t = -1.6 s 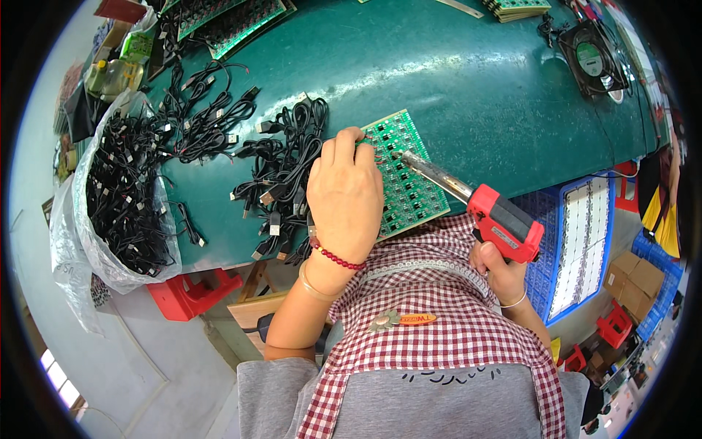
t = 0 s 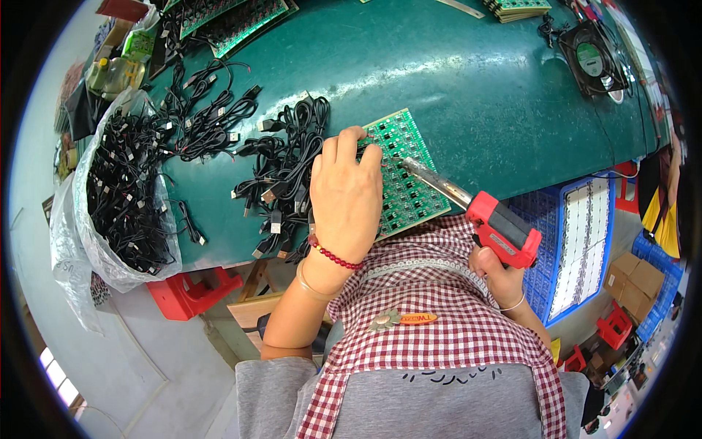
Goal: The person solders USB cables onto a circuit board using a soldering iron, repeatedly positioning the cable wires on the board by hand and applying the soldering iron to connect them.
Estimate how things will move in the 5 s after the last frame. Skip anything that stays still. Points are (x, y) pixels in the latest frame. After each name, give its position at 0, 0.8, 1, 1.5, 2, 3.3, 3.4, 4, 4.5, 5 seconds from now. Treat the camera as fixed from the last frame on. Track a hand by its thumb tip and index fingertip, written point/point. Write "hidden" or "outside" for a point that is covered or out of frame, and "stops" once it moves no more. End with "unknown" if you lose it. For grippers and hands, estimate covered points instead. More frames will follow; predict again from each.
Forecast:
red soldering gun: (485, 212) (529, 188) (531, 186) (541, 179) (541, 180) (462, 143) (463, 141) (512, 177) (499, 206) (483, 217)
black USB cable: hidden (241, 113) (191, 117) (270, 133) hidden (400, 231) (397, 231) hidden hidden hidden
left hand: (371, 162)/(370, 157) (233, 124)/(230, 107) (212, 126)/(205, 112) (257, 157)/(274, 144) (296, 101)/(288, 103) (408, 224)/(407, 220) (416, 221)/(411, 217) (384, 180)/(379, 182) (375, 170)/(372, 172) (373, 171)/(368, 173)
right hand: (480, 247)/(478, 244) (517, 226)/(508, 202) (520, 224)/(511, 200) (531, 216)/(519, 194) (531, 219)/(521, 195) (434, 219)/(433, 207) (434, 217)/(430, 206) (499, 218)/(494, 229) (493, 242)/(488, 228) (473, 259)/(476, 239)

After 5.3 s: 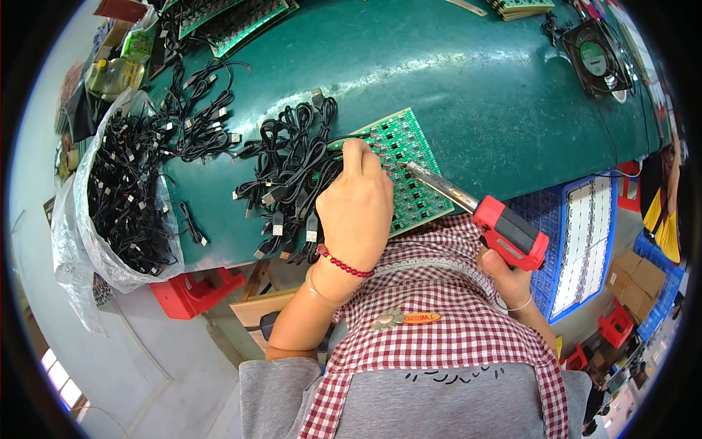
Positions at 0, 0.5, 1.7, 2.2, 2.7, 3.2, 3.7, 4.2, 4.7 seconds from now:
red soldering gun: (494, 217) (496, 217) (496, 222) (497, 223) (505, 217) (543, 200) (560, 193) (507, 168) (476, 197)
black USB cable: hidden hidden hidden hidden hidden hidden (254, 136) (410, 238) (413, 234)
left hand: (377, 172)/(371, 172) (379, 171)/(372, 171) (380, 171)/(377, 173) (381, 171)/(378, 173) (379, 173)/(377, 174) (250, 110)/(248, 99) (255, 132)/(260, 121) (411, 241)/(399, 242) (411, 235)/(404, 230)
right hand: (478, 261)/(480, 241) (482, 258)/(486, 236) (483, 259)/(487, 245) (479, 264)/(482, 247) (491, 253)/(493, 239) (526, 235)/(520, 211) (546, 225)/(537, 202) (454, 237)/(468, 189) (438, 254)/(452, 218)

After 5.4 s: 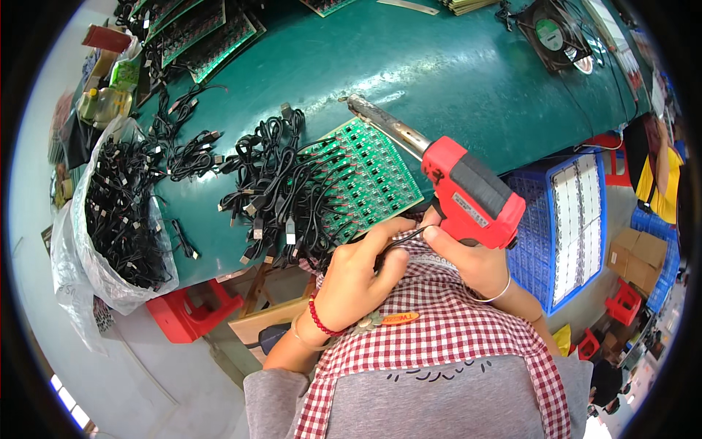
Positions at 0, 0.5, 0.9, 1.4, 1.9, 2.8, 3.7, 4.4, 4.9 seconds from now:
red soldering gun: (451, 170) (437, 159) (428, 150) (393, 160) (479, 180) (474, 213) stops
black USB cable: (388, 246) (377, 239) (376, 240) (373, 223) hidden hidden hidden hidden hidden
left hand: (400, 247)/(405, 233) (394, 231)/(386, 228) (393, 231)/(385, 228) (381, 220)/(379, 219) (350, 180)/(347, 180) stops
right hand: (428, 236)/(428, 218) (418, 228)/(419, 212) (412, 218)/(411, 207) (398, 220)/(399, 188) (470, 222)/(470, 205) (462, 258)/(464, 239) (469, 252)/(471, 228) (470, 252)/(472, 233) (471, 253)/(472, 237)

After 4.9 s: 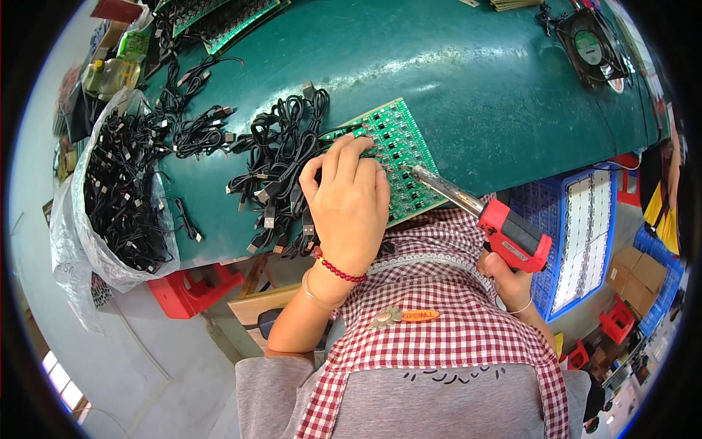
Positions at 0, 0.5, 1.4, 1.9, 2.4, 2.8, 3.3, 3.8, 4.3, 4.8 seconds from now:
red soldering gun: (498, 219) (490, 224) (491, 226) (501, 222) (488, 226) (621, 201) (655, 134) (657, 173) (652, 184) (654, 173)
black USB cable: hidden hidden hidden hidden hidden hidden hidden hidden (183, 125) (236, 155)
right hand: (486, 258)/(489, 241) (479, 265)/(481, 250) (480, 263)/(482, 250) (486, 260)/(490, 240) (474, 267)/(479, 246) (602, 223)/(594, 195) (643, 130)/(639, 134) (643, 177)/(641, 163) (637, 190)/(636, 176) (637, 180)/(633, 162)

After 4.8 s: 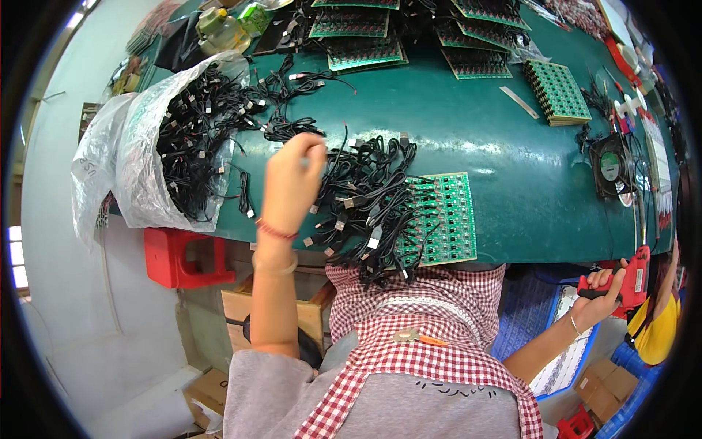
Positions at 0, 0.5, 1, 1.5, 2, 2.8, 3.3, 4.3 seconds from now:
red soldering gun: (638, 264) (620, 268) (503, 222) (502, 217) (486, 210) (504, 285) (496, 288) (498, 291)
black USB cable: (326, 162) (383, 201) (438, 269) (434, 266) (439, 260) hidden hidden hidden
left hand: (317, 147)/(320, 146) (374, 183)/(384, 189) (452, 264)/(443, 262) (449, 263)/(445, 257) (455, 255)/(450, 257) (429, 229)/(425, 226) (428, 230)/(424, 226) unknown
right hand: (623, 270)/(622, 257) (597, 279)/(599, 262) (469, 269)/(484, 246) (472, 264)/(477, 253) (468, 261)/(479, 240) (491, 315)/(495, 300) (483, 317)/(489, 303) (482, 321)/(487, 307)

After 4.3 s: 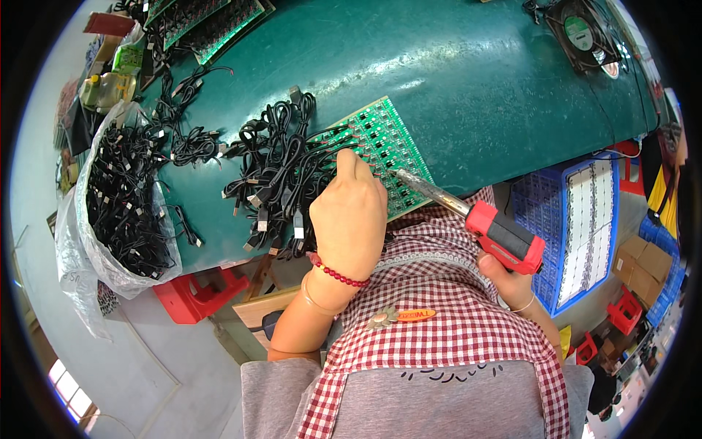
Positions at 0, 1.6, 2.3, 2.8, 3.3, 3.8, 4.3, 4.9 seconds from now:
red soldering gun: (486, 223) (490, 227) (491, 227) (489, 228) (500, 220) (510, 207) (538, 196) (544, 184)
black USB cable: hidden hidden hidden hidden hidden hidden (209, 144) (163, 150)
right hand: (475, 264)/(478, 245) (478, 270)/(479, 251) (483, 264)/(484, 250) (475, 269)/(477, 253) (485, 263)/(486, 244) (497, 246)/(496, 224) (521, 231)/(515, 206) (527, 223)/(518, 197)

